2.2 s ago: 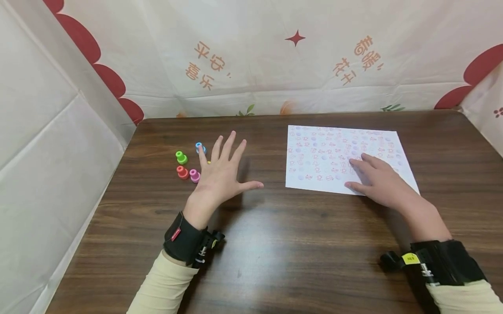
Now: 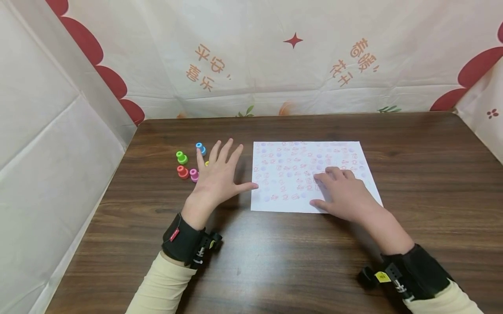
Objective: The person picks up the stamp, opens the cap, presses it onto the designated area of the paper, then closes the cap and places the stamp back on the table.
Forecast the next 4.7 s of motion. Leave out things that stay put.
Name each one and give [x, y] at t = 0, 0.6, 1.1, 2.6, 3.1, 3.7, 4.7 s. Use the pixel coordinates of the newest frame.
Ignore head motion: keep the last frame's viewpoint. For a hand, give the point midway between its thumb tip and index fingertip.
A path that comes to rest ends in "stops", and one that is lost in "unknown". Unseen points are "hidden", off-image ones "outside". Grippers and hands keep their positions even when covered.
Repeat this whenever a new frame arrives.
white paper with stamp marks: [311, 175] [301, 182] hidden [294, 187] stops
yellow stamp body: [207, 163] [207, 163] [207, 163] [207, 163] [213, 170] [214, 171] [222, 162]
yellow stamp cap: hidden hidden hidden [214, 173] [213, 175] [214, 176] [227, 163]
right hand: [322, 189] [311, 196] unknown

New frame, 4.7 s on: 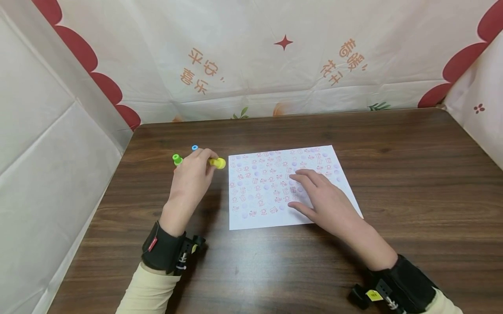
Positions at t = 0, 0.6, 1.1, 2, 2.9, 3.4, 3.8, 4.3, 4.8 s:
yellow stamp body: [217, 162] [236, 166] [249, 179] [265, 195] [252, 190] [265, 187] [277, 190] [290, 195] [292, 200]
yellow stamp cap: [222, 163] [243, 166] [257, 179] [272, 195] [294, 192] [306, 193] [314, 192] [320, 191] [321, 192]
left hand: [224, 163] [239, 168] [253, 180] [270, 196] [257, 190] [269, 187] [283, 189] [298, 194] [300, 198]
right hand: [298, 190] [292, 189] [284, 191] [280, 198] [300, 195] [312, 196] [320, 195] [326, 195] [328, 195]

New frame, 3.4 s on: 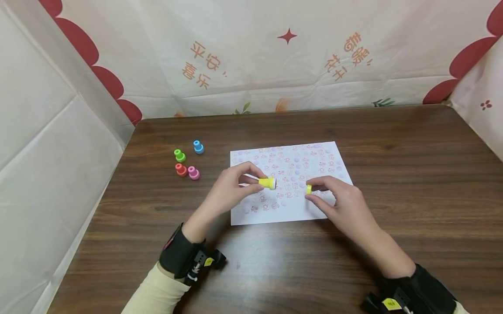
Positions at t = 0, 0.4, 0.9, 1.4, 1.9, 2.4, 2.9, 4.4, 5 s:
yellow stamp body: [267, 183] [280, 186] [292, 191] [294, 196] [295, 198] [298, 197] [299, 198] stops
yellow stamp cap: [309, 189] [317, 189] [323, 188] [324, 188] [324, 189] [326, 187] [324, 188] [322, 191] [320, 193]
left hand: [272, 183] [286, 186] [301, 191] [302, 194] stops
right hand: [315, 192] [322, 192] [329, 192] [331, 192] [330, 192] [332, 191] [331, 191] [328, 194] [327, 197]

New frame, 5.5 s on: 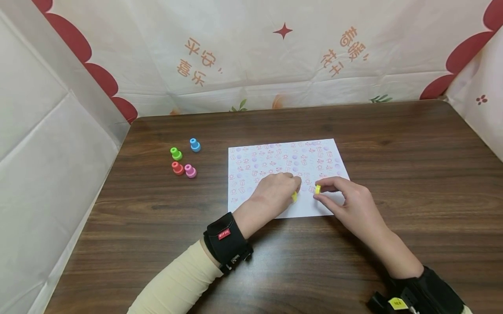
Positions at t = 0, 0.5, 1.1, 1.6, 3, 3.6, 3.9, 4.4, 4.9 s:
yellow stamp body: [295, 197] [295, 197] [296, 196] [296, 197] [285, 189] [284, 190] [284, 190] [285, 191] [282, 195]
yellow stamp cap: [317, 189] [318, 189] [318, 189] [316, 189] [298, 190] [294, 191] [293, 191] [293, 192] [291, 195]
left hand: [302, 193] [302, 193] [302, 193] [302, 192] [294, 190] [292, 191] [292, 192] [293, 192] [291, 196]
right hand: [324, 193] [324, 193] [324, 192] [323, 192] [305, 194] [300, 195] [300, 195] [299, 195] [294, 197]

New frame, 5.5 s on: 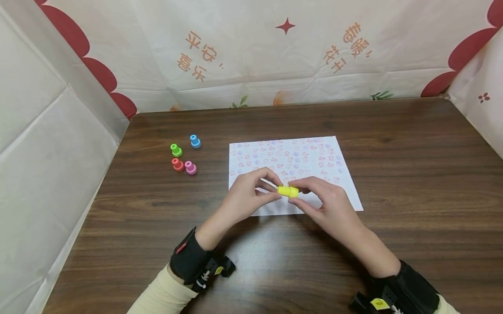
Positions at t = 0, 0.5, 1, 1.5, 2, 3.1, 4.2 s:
yellow stamp body: [287, 191] [295, 186] [311, 174] [333, 166] [364, 155] [394, 158] [391, 173]
yellow stamp cap: [296, 192] [305, 188] [321, 176] [343, 167] [371, 156] [386, 159] [385, 177]
left hand: [289, 191] [281, 187] [271, 180] [251, 171] [227, 164] [193, 160] [189, 164]
right hand: [298, 195] [305, 190] [321, 177] [343, 166] [372, 153] [400, 156] [400, 172]

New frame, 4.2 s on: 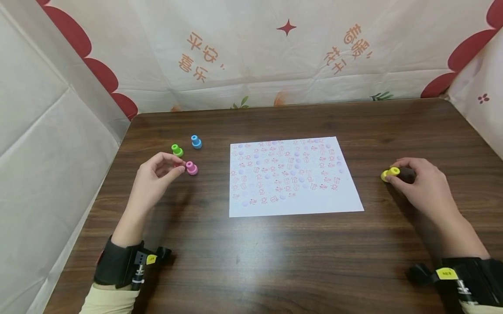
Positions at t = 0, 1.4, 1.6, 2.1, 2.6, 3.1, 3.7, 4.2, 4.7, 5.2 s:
pink stamp: [192, 168] [192, 168] [192, 168] [192, 168] [194, 171] [194, 176] [197, 172] [211, 163] [241, 164] [258, 173]
left hand: [191, 164] [195, 159] [197, 160] [199, 165] [199, 170] [200, 173] [202, 169] [215, 163] [242, 165] [261, 174]
right hand: [400, 172] [382, 159] [374, 159] [364, 164] [362, 165] [361, 167] [359, 168] [354, 167] [339, 165] [318, 173]

